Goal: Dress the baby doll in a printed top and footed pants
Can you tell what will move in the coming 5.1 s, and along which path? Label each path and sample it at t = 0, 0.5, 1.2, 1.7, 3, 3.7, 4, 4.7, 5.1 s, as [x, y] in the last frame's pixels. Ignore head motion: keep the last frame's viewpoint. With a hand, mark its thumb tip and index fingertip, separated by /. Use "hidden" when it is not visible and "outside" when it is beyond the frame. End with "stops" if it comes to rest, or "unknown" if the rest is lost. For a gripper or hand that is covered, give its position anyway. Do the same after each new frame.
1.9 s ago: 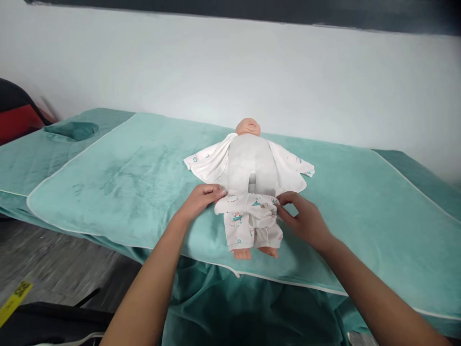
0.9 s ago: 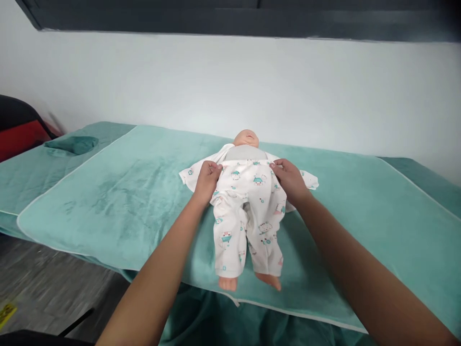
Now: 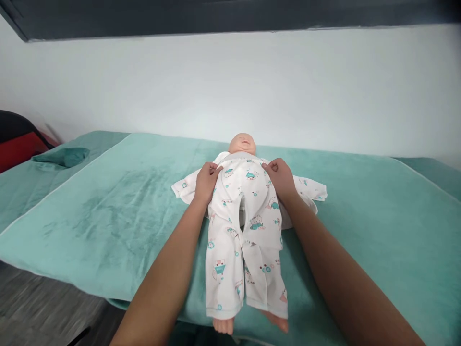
left hand: [220, 168]/[218, 170] [221, 190]/[221, 186] [223, 199]/[227, 187] [222, 186]/[221, 183] [226, 183]/[220, 181] [219, 176]/[219, 174] [221, 179]/[221, 175] [221, 174]/[221, 175] [224, 169]/[226, 169]
right hand: [263, 165]/[269, 170] [269, 185]/[270, 189] [268, 187]/[271, 188] unknown

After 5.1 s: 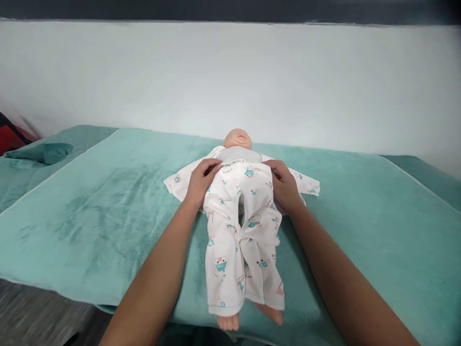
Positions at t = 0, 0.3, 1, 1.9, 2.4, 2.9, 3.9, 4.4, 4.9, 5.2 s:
left hand: [219, 167]/[221, 167] [214, 157]/[216, 166] [217, 157]/[219, 161] [222, 183]/[223, 178] unknown
right hand: [267, 173]/[263, 169] [256, 168]/[257, 169] [254, 156]/[255, 156] [263, 181]/[256, 179] [258, 180]/[253, 178] unknown

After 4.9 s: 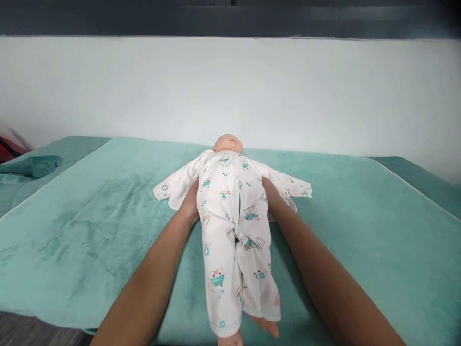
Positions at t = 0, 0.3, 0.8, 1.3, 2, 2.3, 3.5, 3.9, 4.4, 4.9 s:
baby doll: [231, 188] [231, 187] [231, 194] [231, 202] stops
white printed baby pants: [236, 234] [235, 232] [237, 231] [237, 231] [239, 233] [240, 233] [238, 264] [241, 264] [236, 266] [236, 266]
left hand: [214, 178]/[218, 175] [212, 176]/[217, 170] [210, 199]/[203, 185] [214, 233]/[221, 221] [217, 229]/[219, 227] [211, 243]/[211, 242] outside outside/[274, 343] [193, 290]/[204, 276] [199, 262]/[207, 254]
right hand: [249, 183]/[247, 187] [248, 187]/[247, 191] [250, 195]/[245, 189] [259, 234]/[254, 234] [267, 243]/[269, 251] [274, 240]/[275, 247] outside outside [299, 286]/[292, 278] [279, 259]/[271, 257]

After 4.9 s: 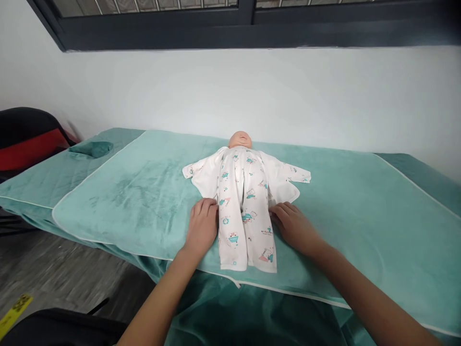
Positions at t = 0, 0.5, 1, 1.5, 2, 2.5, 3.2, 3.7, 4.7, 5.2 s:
left hand: [216, 213]/[222, 210] [203, 181]/[200, 177] [241, 190]/[250, 189] [232, 143]/[235, 143] [235, 140]/[235, 142] [237, 144]/[238, 145] [238, 145]/[238, 146] [240, 144]/[238, 144] [238, 150]/[239, 142] [237, 148]/[236, 141]
right hand: [273, 216]/[268, 216] [286, 188]/[291, 185] [253, 181]/[248, 178] [239, 149]/[246, 154] [240, 140]/[242, 145] [237, 145]/[238, 146] [241, 147]/[240, 144] [240, 147]/[240, 144] [239, 151]/[239, 144] [237, 150]/[239, 143]

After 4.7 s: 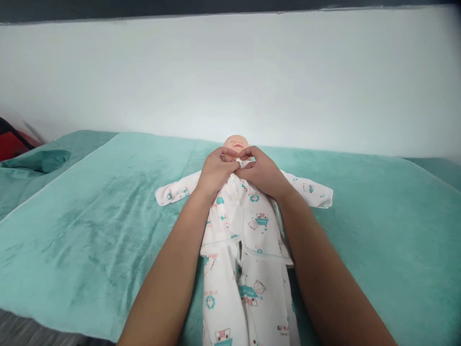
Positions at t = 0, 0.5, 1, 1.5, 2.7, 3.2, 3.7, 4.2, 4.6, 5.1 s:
left hand: [238, 169]/[238, 156] [237, 167]/[235, 155] [226, 165]/[234, 163] [238, 178]/[234, 181] [240, 176]/[239, 178] [242, 177]/[236, 177] [240, 180]/[235, 172] [238, 181]/[238, 171] [237, 180]/[235, 175] [239, 208]/[239, 205]
right hand: [239, 172]/[238, 160] [236, 170]/[239, 158] [244, 158]/[246, 160] [244, 182]/[252, 189] [242, 174]/[245, 178] [243, 175]/[242, 177] [239, 185]/[240, 176] [241, 178]/[242, 176] [241, 177]/[250, 185] [241, 208]/[249, 218]

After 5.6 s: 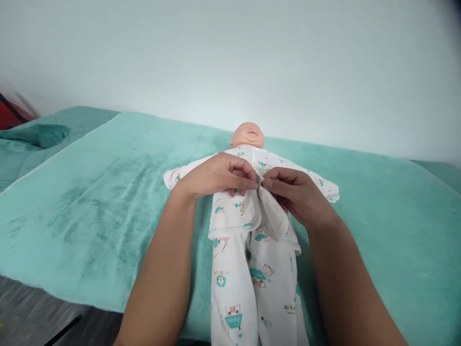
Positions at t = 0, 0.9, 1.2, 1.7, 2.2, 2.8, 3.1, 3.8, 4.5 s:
left hand: [257, 188]/[254, 188] [260, 187]/[260, 178] [260, 186]/[260, 178] [258, 189]/[259, 177] [249, 190]/[260, 179] [263, 166]/[242, 188] [259, 157]/[246, 180] [210, 167]/[211, 155] [159, 190]/[163, 173]
right hand: [261, 182]/[265, 191] [261, 182]/[263, 195] [256, 194]/[259, 194] [252, 196]/[262, 193] [254, 188]/[265, 193] [270, 177]/[273, 185] [273, 167]/[268, 172] [298, 172]/[296, 163] [321, 195]/[319, 187]

